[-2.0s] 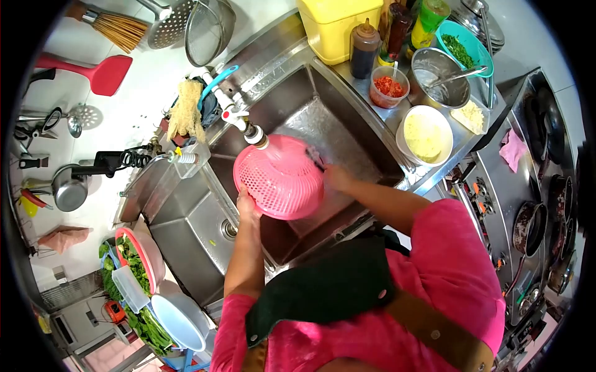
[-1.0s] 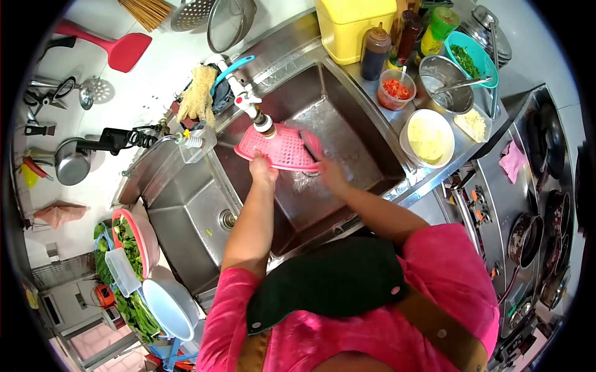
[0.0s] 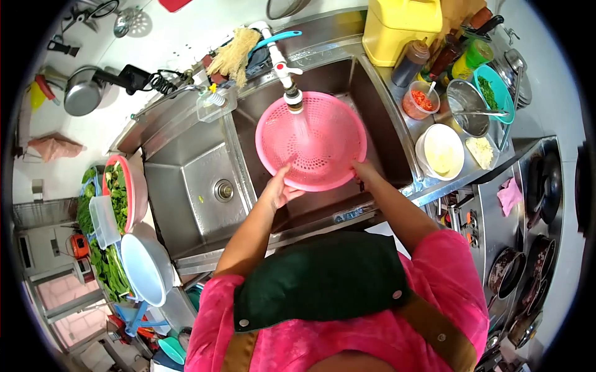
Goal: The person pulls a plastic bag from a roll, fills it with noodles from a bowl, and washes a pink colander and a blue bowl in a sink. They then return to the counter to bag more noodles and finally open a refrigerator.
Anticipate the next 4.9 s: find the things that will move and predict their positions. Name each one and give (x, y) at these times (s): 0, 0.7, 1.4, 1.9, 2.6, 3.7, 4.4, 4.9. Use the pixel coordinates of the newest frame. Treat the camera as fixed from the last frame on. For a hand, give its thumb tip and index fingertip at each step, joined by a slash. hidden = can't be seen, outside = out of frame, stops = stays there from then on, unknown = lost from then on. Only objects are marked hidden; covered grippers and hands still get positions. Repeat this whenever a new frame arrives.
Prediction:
pink plastic colander: (311, 141) (303, 143) (295, 144) (243, 168) (105, 273) (140, 275) (146, 296) (169, 322)
black scrub brush: (321, 130) (288, 139) (277, 140) (288, 106) (312, 40) (206, 44) hidden hidden
light blue plastic bowl: (146, 269) (146, 269) (146, 269) (146, 269) (146, 269) (171, 270) (180, 311) (190, 309)
left hand: (290, 167)/(288, 168) (281, 180)/(283, 176) (279, 175)/(278, 170) (253, 197)/(225, 178) (146, 291)/(141, 305) (159, 301)/(170, 295) (170, 314)/(170, 312) (185, 322)/(187, 322)
right hand: (352, 159)/(352, 163) (308, 151)/(305, 149) (301, 147)/(300, 144) (368, 114)/(366, 99) (319, 61)/(322, 46) (216, 62)/(229, 53) unknown

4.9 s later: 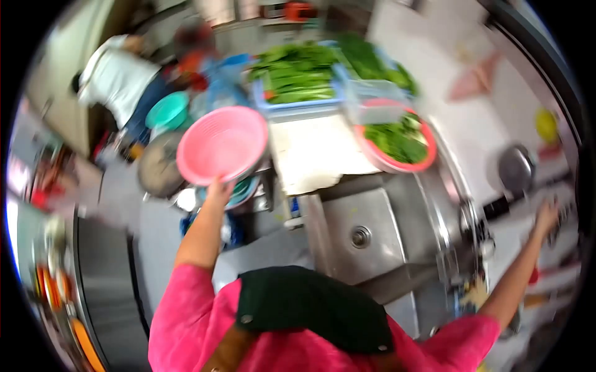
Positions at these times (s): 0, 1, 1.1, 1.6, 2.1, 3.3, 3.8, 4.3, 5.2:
light blue plastic bowl: (237, 177) (224, 155) stops
left hand: (227, 177)/(224, 176) (178, 302)/(170, 305) (179, 308)/(171, 309) (182, 369)/(181, 371) (203, 367)/(203, 368) (124, 335)/(124, 337) (127, 339)/(128, 341) (136, 341)/(137, 342) (100, 310)/(96, 306)
right hand: (545, 197)/(551, 197) (353, 213)/(356, 199) (332, 211)/(336, 196) (239, 271)/(239, 259) (173, 260)/(173, 252) (142, 269)/(145, 262) (144, 277)/(147, 271) (137, 273)/(140, 266) (132, 264)/(135, 262)

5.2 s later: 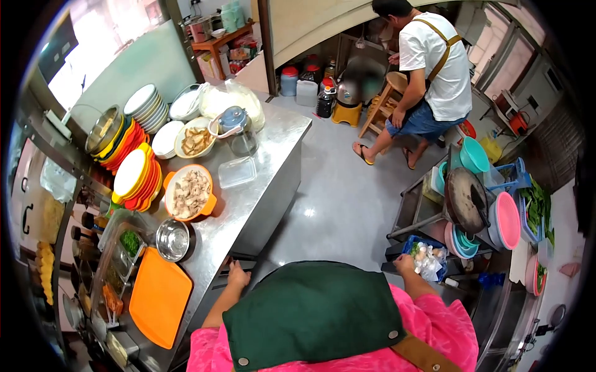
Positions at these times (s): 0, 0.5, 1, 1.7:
left hand: (249, 273)/(236, 260) (244, 272)/(235, 263) (241, 275)/(238, 270) (237, 276)/(230, 263)
right hand: (396, 263)/(398, 262) (399, 273)/(403, 270) (400, 281)/(404, 274) (394, 274)/(397, 266)

